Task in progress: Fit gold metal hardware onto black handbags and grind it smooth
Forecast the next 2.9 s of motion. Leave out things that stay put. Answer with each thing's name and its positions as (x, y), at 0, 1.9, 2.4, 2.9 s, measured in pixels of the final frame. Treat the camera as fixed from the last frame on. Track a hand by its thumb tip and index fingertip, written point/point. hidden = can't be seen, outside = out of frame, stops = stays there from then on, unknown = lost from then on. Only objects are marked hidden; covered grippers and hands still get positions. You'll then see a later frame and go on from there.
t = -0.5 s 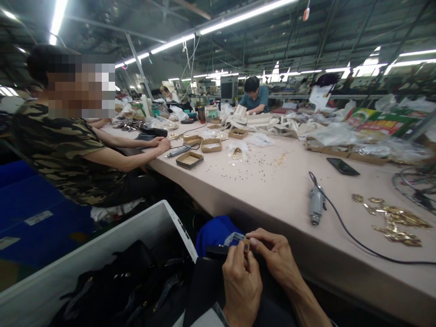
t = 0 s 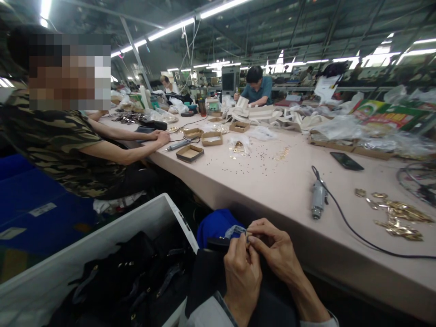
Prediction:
black handbag: (213, 280) (253, 255) (240, 256) (225, 257)
gold metal clasp plate: (247, 238) (359, 217) hidden hidden
gold metal clasp plate: hidden hidden (380, 225) (248, 240)
left hand: (247, 246)/(251, 238) (242, 241)/(240, 234) unknown
right hand: (252, 239)/(249, 235) (376, 226)/(377, 228) (401, 229)/(391, 222) (252, 247)/(247, 242)

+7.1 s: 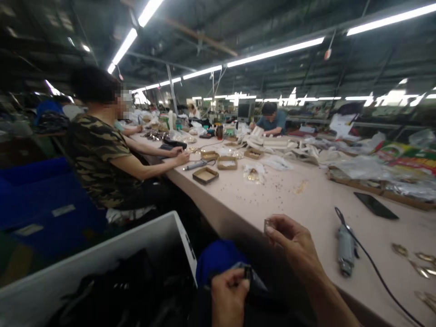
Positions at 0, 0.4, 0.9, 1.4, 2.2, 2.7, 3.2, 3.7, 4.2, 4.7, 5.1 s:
black handbag: (252, 309) outside outside outside outside outside outside outside outside outside outside
gold metal clasp plate: (267, 226) (262, 279) (262, 281) (260, 281) (259, 283) stops
left hand: (250, 285)/(250, 277) (260, 286)/(263, 277) (258, 285)/(264, 274) (261, 291)/(268, 290) (260, 291)/(262, 282) (262, 294)/(262, 284) (261, 295)/(262, 286) (262, 295)/(262, 285) (260, 299)/(265, 285) (255, 298)/(262, 282) (255, 299)/(263, 285)
right hand: (267, 229)/(266, 224) (266, 275)/(262, 272) (265, 275)/(263, 273) (263, 274)/(261, 275) (264, 280)/(260, 277) (266, 282)/(261, 282) (266, 282)/(261, 283) (266, 281)/(260, 280) (265, 279)/(260, 277) stops

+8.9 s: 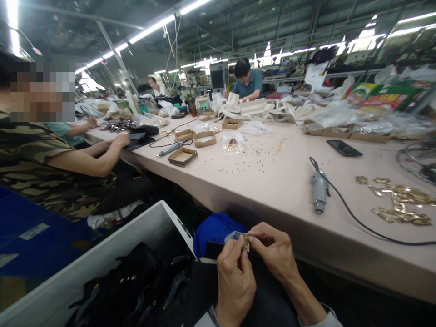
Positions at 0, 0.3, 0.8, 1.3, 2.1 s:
black handbag: (237, 297) (236, 298) (237, 298) (237, 299) (246, 303)
right hand: (249, 237)/(250, 240) (249, 237)/(250, 241) (249, 237)/(250, 243) (248, 238)/(249, 242) (247, 231)/(248, 228)

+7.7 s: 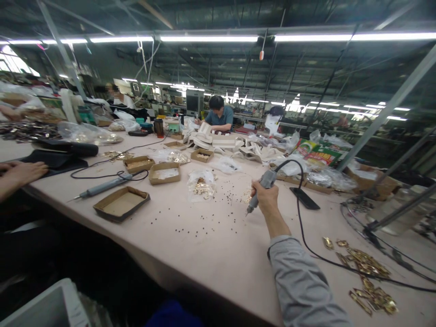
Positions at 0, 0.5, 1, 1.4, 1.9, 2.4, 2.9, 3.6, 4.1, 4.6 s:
gray corded rotary tool: (262, 188) (316, 323) outside outside outside outside outside outside outside outside
right hand: (252, 180)/(256, 184) (275, 288)/(284, 293) outside outside outside outside outside outside (280, 321)/(291, 313) (288, 325)/(299, 316)

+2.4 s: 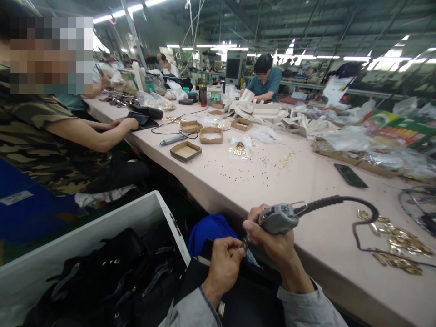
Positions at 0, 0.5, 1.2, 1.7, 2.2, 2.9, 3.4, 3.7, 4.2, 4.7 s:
gray corded rotary tool: (272, 223) (271, 218) (279, 216) (319, 221) (323, 225) (305, 225) (301, 225) (293, 229) (290, 230) (293, 229)
left hand: (244, 250)/(245, 254) (246, 254)/(246, 258) (248, 253)/(247, 255) (248, 246)/(249, 248) (248, 248)/(252, 243) (248, 247)/(250, 243) (246, 247)/(251, 247) stops
right hand: (244, 223)/(252, 228) (249, 207)/(255, 217) (258, 206)/(262, 209) (296, 204)/(305, 207) (301, 206)/(311, 210) (283, 209)/(293, 212) (277, 210)/(286, 212) (267, 214)/(272, 217) stops

